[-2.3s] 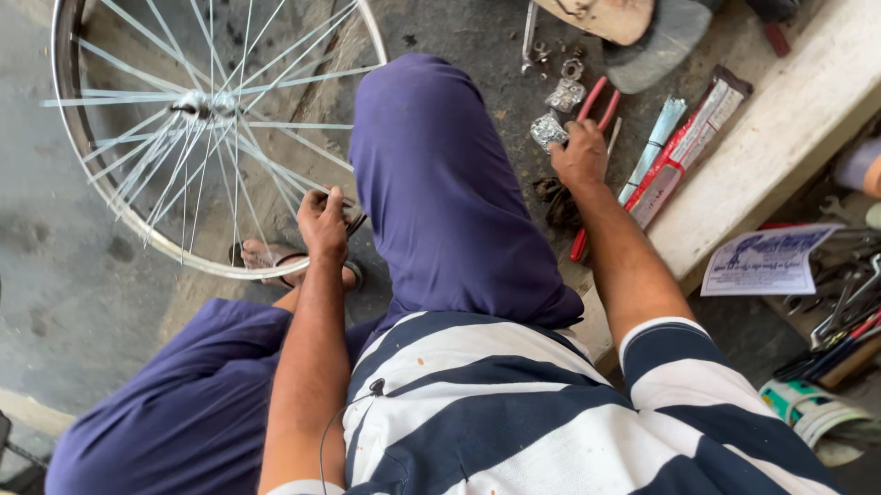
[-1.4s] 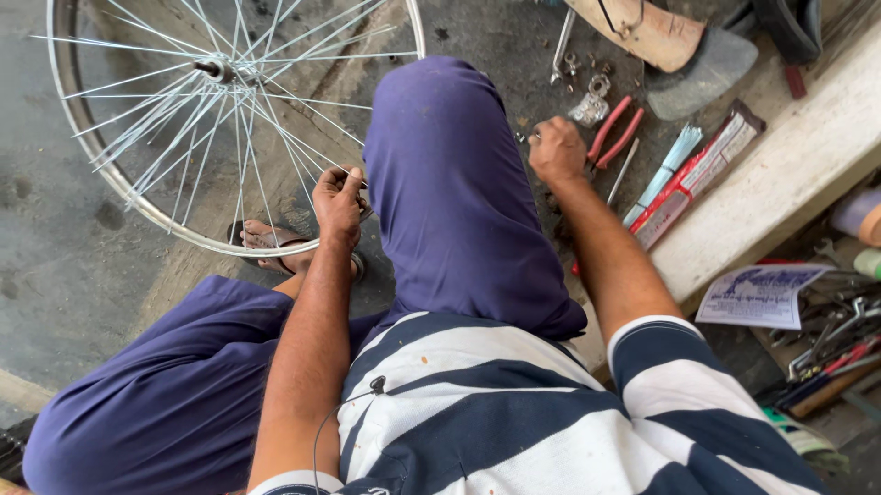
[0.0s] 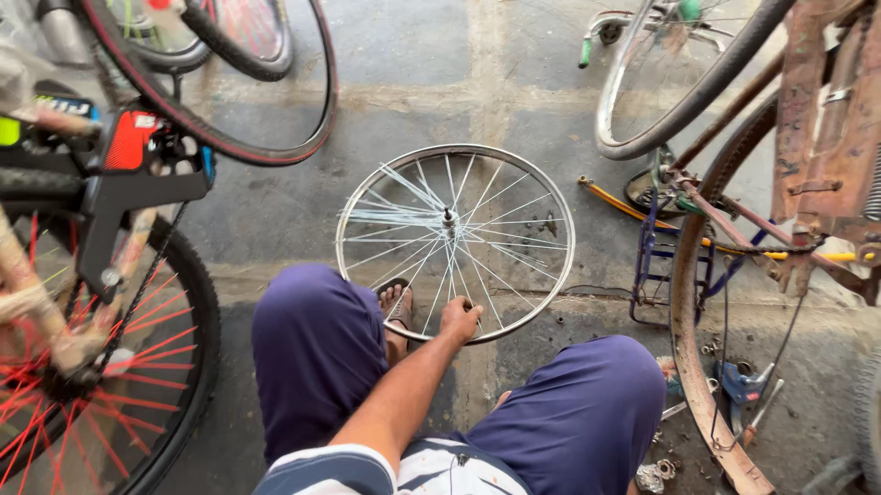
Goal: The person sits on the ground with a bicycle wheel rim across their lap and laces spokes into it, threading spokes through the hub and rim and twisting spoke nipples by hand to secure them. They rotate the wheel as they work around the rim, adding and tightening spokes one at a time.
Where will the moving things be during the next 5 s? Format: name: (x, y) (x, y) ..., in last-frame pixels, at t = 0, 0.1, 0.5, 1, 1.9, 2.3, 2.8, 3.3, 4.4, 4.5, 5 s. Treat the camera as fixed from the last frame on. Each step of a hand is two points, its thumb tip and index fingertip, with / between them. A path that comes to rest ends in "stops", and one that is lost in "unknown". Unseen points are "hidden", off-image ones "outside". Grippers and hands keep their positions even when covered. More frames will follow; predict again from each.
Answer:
silver spoked bicycle wheel: (453, 234) (456, 234) (459, 233) (452, 257) (452, 257) (461, 242) (463, 230) (461, 238) stops
left hand: (482, 305)/(473, 306) (490, 306)/(481, 308) (514, 315)/(495, 315) (514, 325)/(505, 327) (514, 330)/(503, 328) (518, 333)/(506, 322) (520, 333)/(505, 312) (517, 335)/(504, 317) (515, 332)/(506, 323) (514, 333)/(499, 327) (516, 334)/(505, 323)
right hand: (625, 428)/(626, 426) (625, 430)/(626, 429) outside (521, 337)/(523, 329) (508, 341)/(523, 342) (507, 337)/(511, 338) (507, 332)/(511, 333) (505, 333)/(510, 333) (503, 342)/(510, 338) stops

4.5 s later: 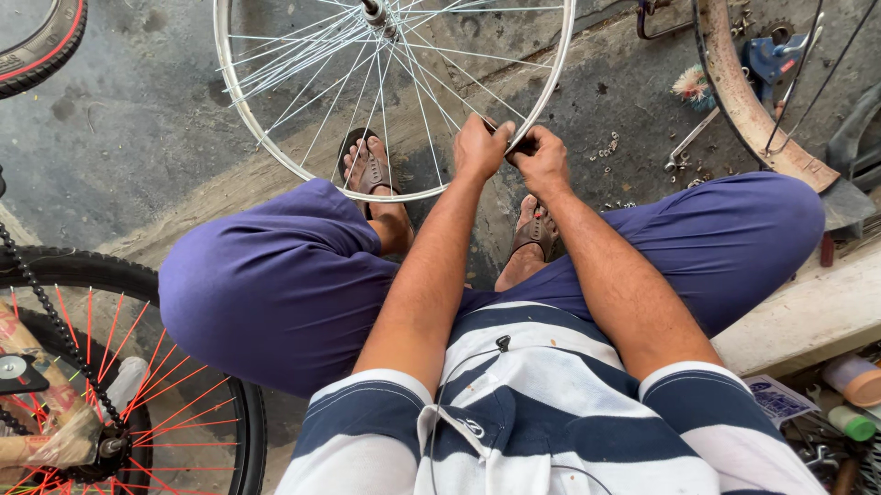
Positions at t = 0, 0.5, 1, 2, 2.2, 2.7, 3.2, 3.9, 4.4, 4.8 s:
silver spoked bicycle wheel: (391, 39) (391, 41) (390, 42) (394, 50) (397, 51) (393, 68) (387, 70) (414, 26) (405, 22) (398, 17)
left hand: (510, 124)/(490, 125) (515, 126)/(496, 117) (490, 114)/(468, 116) (500, 136)/(489, 131) (511, 128)/(503, 125) (513, 130)/(504, 127) (511, 143)/(503, 130) (494, 145)/(489, 132) stops
right hand: (506, 147)/(511, 138) (506, 146)/(511, 137) (530, 101)/(516, 127) (548, 90)/(544, 90) (611, 122)/(614, 114) (600, 143)/(605, 140) unknown

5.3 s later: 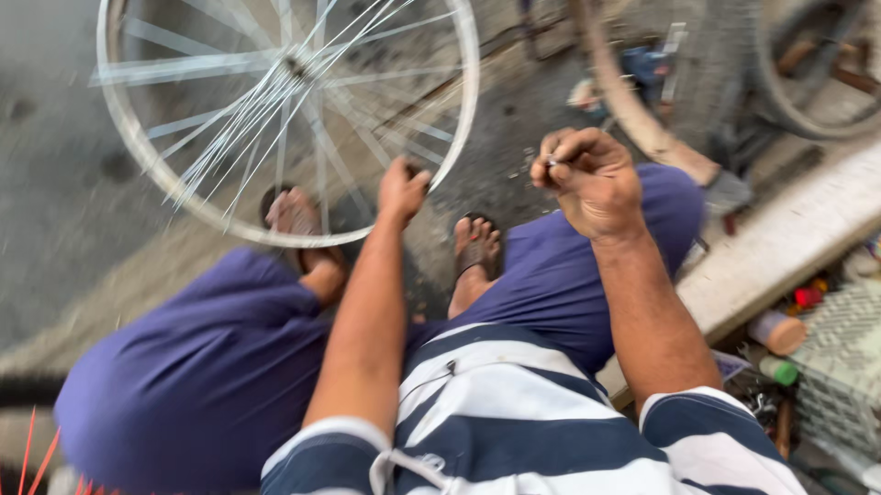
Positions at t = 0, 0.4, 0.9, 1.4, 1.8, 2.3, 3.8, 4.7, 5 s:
silver spoked bicycle wheel: (289, 76) (313, 123) (317, 131) (317, 127) (317, 123) (316, 122) (304, 66) (300, 64) (297, 65)
small metal spoke nipple: (552, 161) (456, 188) hidden hidden hidden hidden hidden hidden hidden
right hand: (556, 169)/(562, 158) (452, 187)/(459, 176) (435, 181)/(450, 169) (439, 176)/(451, 172) (441, 180)/(452, 175) (441, 181)/(452, 174) (440, 144)/(449, 141) stops

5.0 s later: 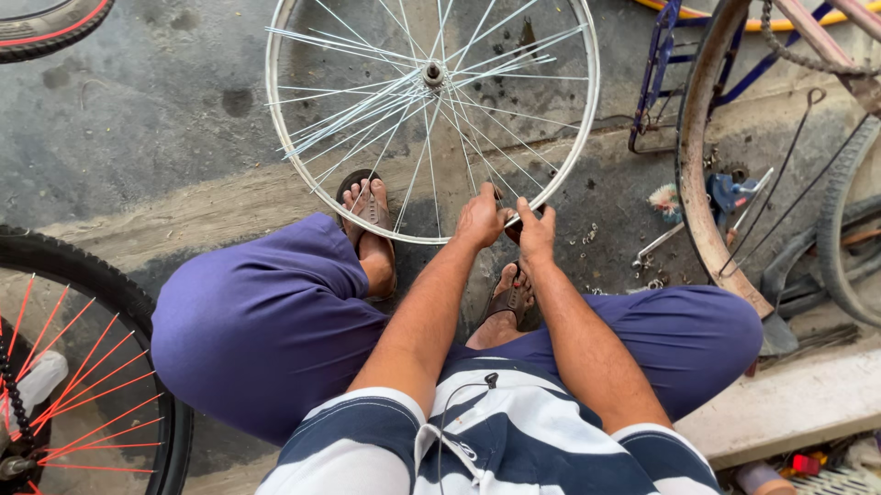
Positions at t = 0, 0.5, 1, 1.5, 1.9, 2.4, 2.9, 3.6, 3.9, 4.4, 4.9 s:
silver spoked bicycle wheel: (432, 80) (435, 78) (435, 77) (441, 97) stops
left hand: (511, 211)/(496, 193) (510, 213)/(500, 194) (479, 161)/(464, 159) (416, 138)/(402, 114) (424, 132)/(411, 134) (425, 146)/(417, 141) (430, 144)/(418, 141) (435, 148)/(420, 137) (436, 149)/(420, 138) (442, 142)/(426, 140) (439, 149)/(427, 136)
right hand: (523, 192)/(529, 194) (518, 195)/(529, 196) (508, 204)/(546, 188) (553, 189)/(567, 163) (468, 172)/(486, 143) (441, 155)/(440, 143) (433, 143)/(428, 148) (449, 164)/(453, 166) (455, 167)/(463, 167) (432, 166)/(430, 166) (430, 170)/(435, 163)

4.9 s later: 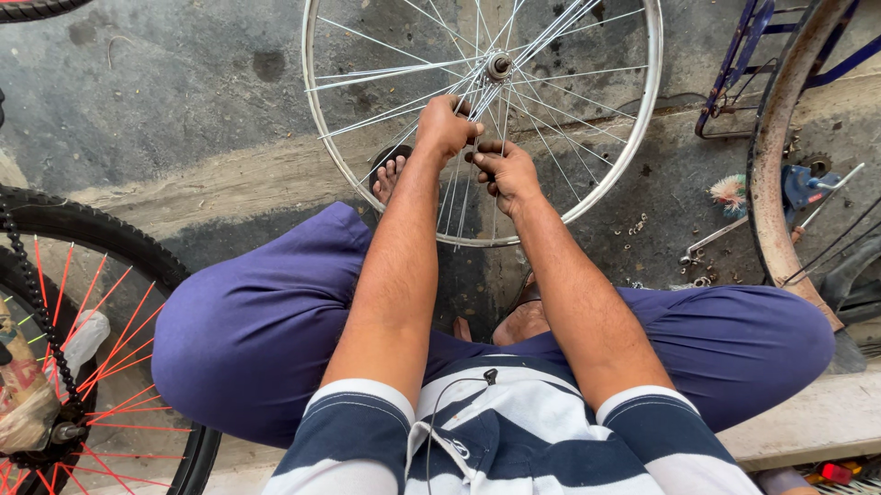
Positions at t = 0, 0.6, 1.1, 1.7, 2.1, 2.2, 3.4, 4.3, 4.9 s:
silver spoked bicycle wheel: (489, 74) (490, 73) (485, 90) (469, 103) (473, 86) (476, 79) (493, 78) (485, 80) (478, 100)
left hand: (483, 127)/(472, 112) (462, 120)/(453, 100) (538, 162)/(535, 157) (561, 206)/(549, 201) (553, 200)/(544, 198) (552, 201)/(542, 199) (538, 216)/(525, 213) (527, 213)/(523, 207) (539, 196)/(523, 181)
right hand: (473, 152)/(478, 143) (491, 162)/(490, 158) (541, 216)/(537, 205) (679, 276)/(696, 258) (772, 333)/(779, 330) (708, 311)/(715, 307) (641, 224)/(648, 224) (612, 288)/(611, 286) (662, 276)/(663, 273)

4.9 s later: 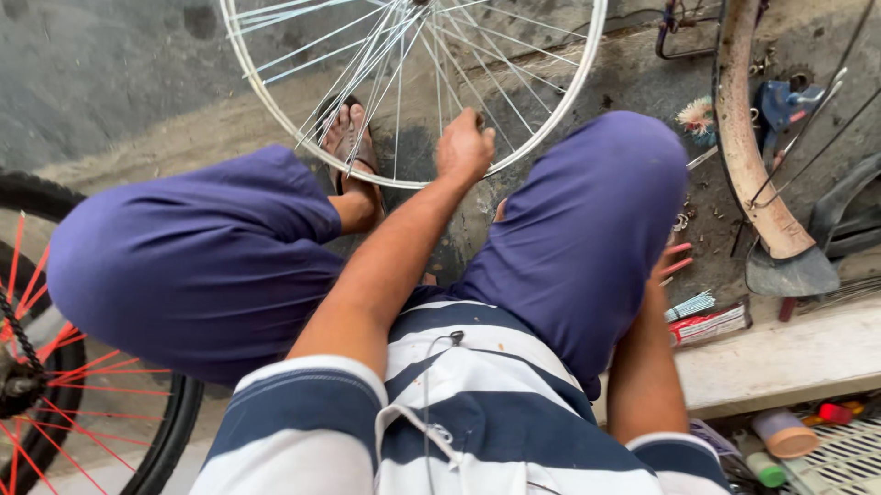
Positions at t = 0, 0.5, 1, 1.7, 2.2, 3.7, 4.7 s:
silver spoked bicycle wheel: (416, 30) (405, 41) (406, 57) (407, 60) (406, 58) (403, 46) (393, 6)
left hand: (493, 131)/(476, 117) (515, 140)/(507, 135) (512, 132)/(504, 128) (513, 134)/(505, 130) (512, 134)/(505, 130) (514, 136)/(502, 130) (501, 153)/(501, 154)
right hand: (630, 205)/(631, 203) (639, 164)/(651, 153) (517, 152)/(535, 143) (516, 149)/(534, 138) (521, 150)/(532, 140) (518, 150)/(531, 136) (626, 141)/(640, 126)

